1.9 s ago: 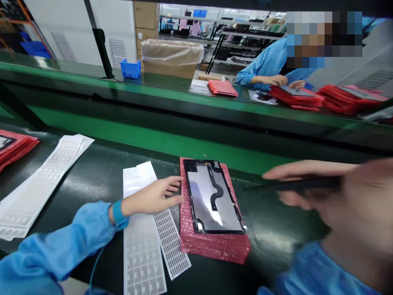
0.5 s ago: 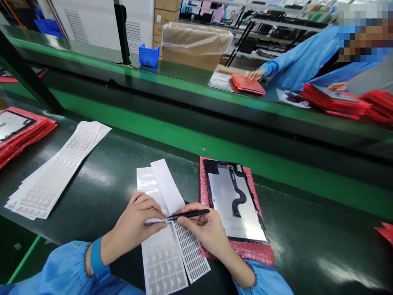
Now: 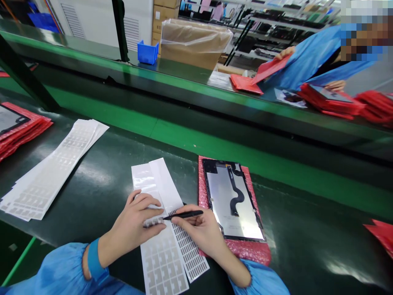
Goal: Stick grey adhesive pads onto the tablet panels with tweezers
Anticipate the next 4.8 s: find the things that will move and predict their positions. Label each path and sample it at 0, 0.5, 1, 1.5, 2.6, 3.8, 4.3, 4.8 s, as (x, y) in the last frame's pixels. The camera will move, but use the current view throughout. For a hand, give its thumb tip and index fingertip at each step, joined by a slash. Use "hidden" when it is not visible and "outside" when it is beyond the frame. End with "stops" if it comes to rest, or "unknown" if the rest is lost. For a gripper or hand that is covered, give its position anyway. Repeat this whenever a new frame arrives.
black tweezers: (184, 215) (241, 172) (236, 171) (236, 171) (233, 170) (203, 204) (202, 204) (233, 173)
grey adhesive pad: (157, 220) (215, 178) (213, 176) (212, 176) hidden hidden hidden hidden
left hand: (165, 223)/(165, 215) (196, 204)/(198, 202) (207, 187)/(210, 185) (207, 187)/(210, 185) (215, 202)/(214, 176) (188, 218)/(181, 210) (188, 217)/(181, 211) (204, 198)/(202, 194)
right hand: (171, 219)/(175, 215) (231, 173)/(245, 164) (227, 168)/(241, 167) (227, 168)/(242, 169) (225, 169)/(239, 168) (195, 210)/(196, 203) (194, 210)/(195, 204) (227, 177)/(228, 174)

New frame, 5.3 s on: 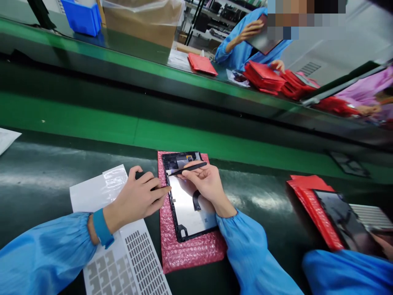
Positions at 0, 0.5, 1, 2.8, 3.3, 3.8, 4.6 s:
black tweezers: (189, 168) (189, 169) (188, 169) hidden hidden (167, 174) (166, 180)
left hand: (165, 194)/(169, 190) (165, 194)/(169, 190) (164, 193)/(169, 181) unknown

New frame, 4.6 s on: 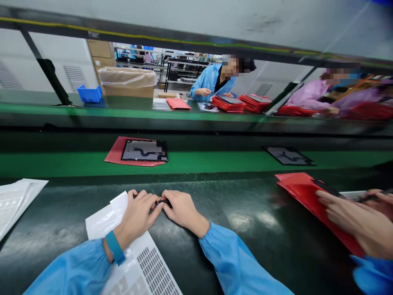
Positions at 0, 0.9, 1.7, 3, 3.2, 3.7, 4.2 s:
left hand: (162, 204)/(158, 207) (156, 197)/(156, 202) (157, 200)/(154, 206) (157, 200)/(153, 207) (158, 200)/(154, 207) (157, 204)/(154, 207) (158, 206)/(156, 206)
right hand: (163, 203)/(163, 203) (165, 197)/(162, 192) (161, 199)/(157, 199) (162, 199)/(156, 197) (163, 198)/(157, 198) (160, 201)/(155, 201) (161, 201)/(157, 204)

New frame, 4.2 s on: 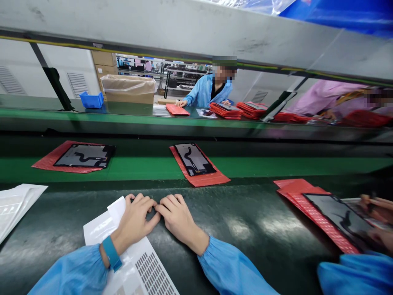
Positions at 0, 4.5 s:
left hand: (158, 212)/(156, 212) (136, 281)/(136, 241)
right hand: (161, 207)/(157, 210) (211, 187)/(198, 206)

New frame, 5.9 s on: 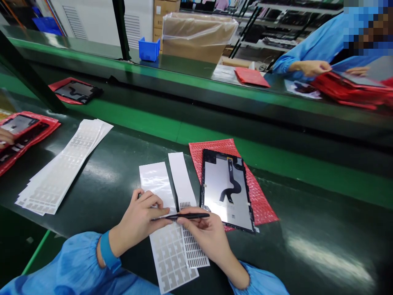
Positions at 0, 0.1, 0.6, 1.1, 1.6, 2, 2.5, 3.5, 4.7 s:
black tweezers: (189, 216) (188, 216) (250, 189) (233, 170) (232, 174) (231, 174) (232, 173) (235, 170) (220, 209)
tablet panel with flex cable: (226, 190) (226, 190) (226, 190) (234, 206) (232, 203) stops
red bubble wrap sleeve: (232, 184) (232, 184) (232, 184) (238, 197) (231, 193) stops
grey adhesive pad: hidden (165, 217) (225, 194) (211, 179) (211, 180) (210, 180) (210, 180) hidden hidden
left hand: (172, 221)/(171, 212) (172, 221)/(171, 210) (194, 201)/(198, 193) (207, 198)/(209, 194) (206, 195)/(211, 190) (207, 195)/(211, 190) (206, 195)/(209, 190) (210, 201)/(213, 183) (200, 222)/(195, 215)
right hand: (178, 218)/(179, 213) (177, 218)/(178, 214) (244, 189)/(255, 182) (226, 169)/(236, 165) (225, 172)/(239, 171) (224, 172)/(238, 171) (223, 172)/(237, 171) (228, 169)/(240, 166) (212, 211)/(214, 208)

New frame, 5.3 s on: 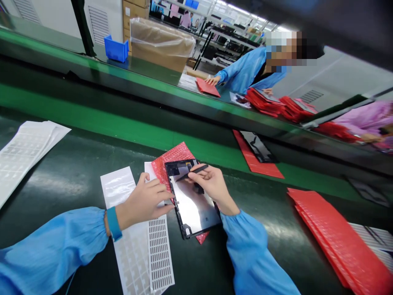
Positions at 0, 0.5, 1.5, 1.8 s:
left hand: (174, 207)/(172, 200) (176, 199)/(176, 192) (177, 202)/(175, 189) (176, 203)/(175, 185)

